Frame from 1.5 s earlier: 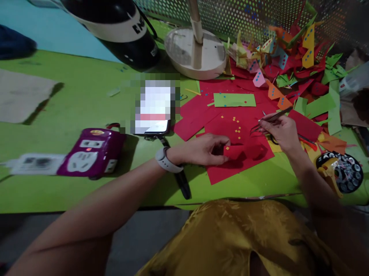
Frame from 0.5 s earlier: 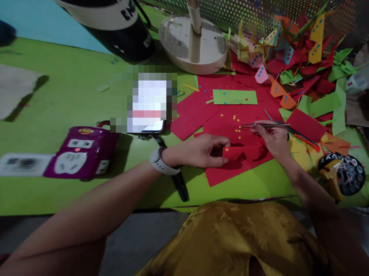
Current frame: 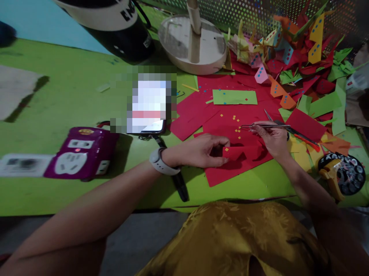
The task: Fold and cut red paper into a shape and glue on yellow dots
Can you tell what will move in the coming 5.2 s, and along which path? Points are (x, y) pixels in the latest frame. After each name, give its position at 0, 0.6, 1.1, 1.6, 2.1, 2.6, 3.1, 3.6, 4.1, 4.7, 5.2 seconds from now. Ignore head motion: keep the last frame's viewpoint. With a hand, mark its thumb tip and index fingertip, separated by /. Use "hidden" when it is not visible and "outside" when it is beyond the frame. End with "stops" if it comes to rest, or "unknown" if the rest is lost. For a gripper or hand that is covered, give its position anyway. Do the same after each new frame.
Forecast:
metal tweezers: (266, 126) (270, 125) (268, 128) (267, 127) (267, 126) (266, 127) (266, 127) (267, 129) (263, 132) (262, 134) (264, 131)
right hand: (254, 126)/(252, 125) (257, 124)/(256, 124) (255, 129)/(254, 128) (255, 127)/(254, 128) (254, 127)/(254, 127) (254, 127)/(254, 127) (254, 127)/(253, 128) (253, 131)/(252, 129) (251, 133)/(249, 133) (249, 134)/(246, 134) (250, 132)/(248, 131)

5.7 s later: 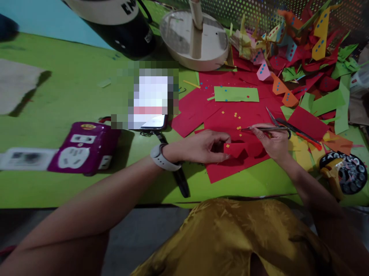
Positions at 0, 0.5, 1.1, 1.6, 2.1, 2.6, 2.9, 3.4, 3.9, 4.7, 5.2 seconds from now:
metal tweezers: (265, 129) (281, 126) (263, 134) (263, 134) (262, 133) (262, 133) (262, 133) (263, 134) (264, 133) (289, 156) (282, 158)
tiny yellow paper dot: (240, 128) (246, 136) (230, 147) (231, 149) (230, 149) (231, 149) (231, 149) (231, 149) (231, 149) (231, 148) (229, 145)
left hand: (231, 158)/(226, 154) (231, 155)/(221, 151) (229, 155)/(224, 151) (228, 155)/(224, 153) (230, 156)/(226, 153) (229, 152)/(222, 153) (229, 151)/(223, 153) (230, 152)/(223, 154) (231, 151)/(224, 153) (231, 160)/(224, 152) (231, 155)/(221, 148)
right hand: (252, 129)/(250, 130) (272, 123)/(271, 122) (251, 134)/(252, 133) (250, 134)/(251, 133) (249, 133)/(251, 133) (250, 133)/(251, 133) (250, 133)/(251, 133) (250, 133)/(253, 134) (251, 133)/(253, 134) (282, 154)/(275, 148) (296, 161)/(282, 150)

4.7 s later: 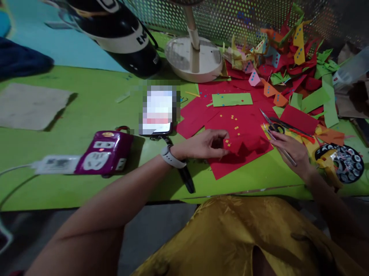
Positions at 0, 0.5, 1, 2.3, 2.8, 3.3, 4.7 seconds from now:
folded red paper shape: (235, 143) (234, 141) (233, 139) (233, 139) stops
yellow hot glue gun: (327, 163) (327, 163) hidden (328, 151) (256, 152) stops
tiny yellow paper dot: (229, 145) (227, 143) (227, 140) stops
right hand: (277, 147)/(269, 142) (292, 155)/(278, 145) unknown

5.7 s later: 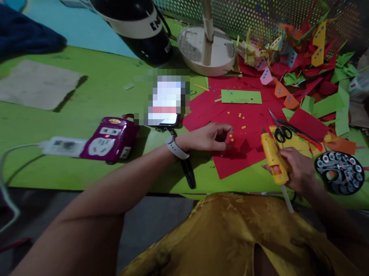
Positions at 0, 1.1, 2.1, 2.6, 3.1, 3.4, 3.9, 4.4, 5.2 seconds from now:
metal tweezers: (280, 145) (280, 145) (279, 117) (304, 111) (290, 109) (289, 118) (274, 122) (270, 125) (270, 125)
yellow hot glue gun: (274, 157) (328, 167) stops
right hand: (273, 167)/(274, 156) (293, 158)/(298, 156) (275, 127)/(279, 114) (303, 111)/(302, 119) (287, 112)/(287, 116) (277, 117)/(281, 122) (265, 121)/(266, 119) (260, 125)/(260, 123) (260, 124)/(260, 124)

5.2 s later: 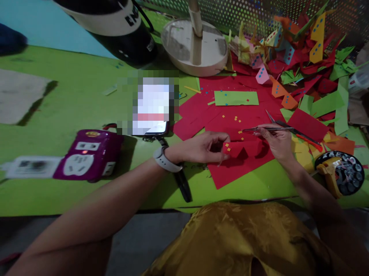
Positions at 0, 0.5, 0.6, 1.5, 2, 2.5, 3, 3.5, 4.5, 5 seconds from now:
metal tweezers: (269, 130) (271, 127) (274, 126) (267, 140) (266, 140) (266, 141) (267, 141) (266, 141) (263, 139) (269, 134)
folded red paper shape: (235, 148) (235, 148) (235, 147) (234, 146) (234, 146) (234, 146) (234, 146) (235, 146) (238, 152) (245, 139)
tiny yellow paper dot: (229, 149) (229, 148) (229, 148) (228, 147) (229, 146) (229, 147) (228, 146) (228, 146) (230, 151) (236, 138)
tiny yellow paper dot: (241, 131) (244, 131) (246, 129) (231, 150) (231, 150) (231, 150) (231, 150) (231, 150) (233, 156) (237, 144)
left hand: (232, 161)/(224, 155) (231, 161)/(224, 154) (231, 160)/(224, 154) (231, 159)/(224, 152) (233, 159)/(224, 152) (232, 157)/(224, 152) (234, 158)/(223, 151) (233, 158)/(225, 151) (233, 164)/(224, 154) (238, 148)/(237, 118)
right hand: (259, 128)/(258, 128) (262, 125)/(262, 126) (267, 122)/(267, 124) (255, 139)/(255, 140) (254, 139)/(254, 141) (255, 139)/(254, 141) (255, 140)/(254, 141) (254, 139)/(254, 141) (250, 148)/(244, 137) (253, 141)/(254, 130)

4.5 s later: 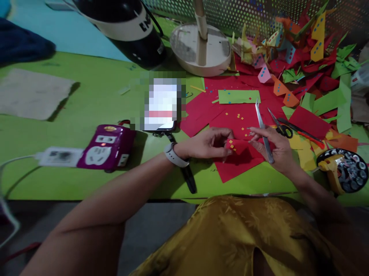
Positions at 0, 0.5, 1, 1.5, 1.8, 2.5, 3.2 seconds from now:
metal tweezers: (264, 134) (270, 130) (269, 131) (266, 132) (267, 131) (267, 131) (286, 132)
folded red paper shape: (240, 146) (246, 134) (246, 135) (244, 136) (244, 134) (243, 137) (225, 127)
tiny yellow paper dot: (232, 146) (238, 134) (237, 133) (236, 133) (237, 133) (234, 132) (216, 122)
tiny yellow paper dot: (235, 150) (239, 138) (238, 138) (238, 135) (238, 136) (235, 137) (217, 127)
left hand: (235, 157)/(227, 148) (239, 143)/(239, 115) (240, 142)/(238, 114) (241, 138)/(236, 114) (239, 139)/(236, 114) (251, 160)/(247, 159) (238, 134)/(235, 135)
right hand: (251, 142)/(246, 132) (254, 136)/(255, 126) (254, 137)/(255, 127) (252, 139)/(252, 130) (252, 137)/(253, 128) (251, 136)/(253, 126) (277, 130)/(267, 127)

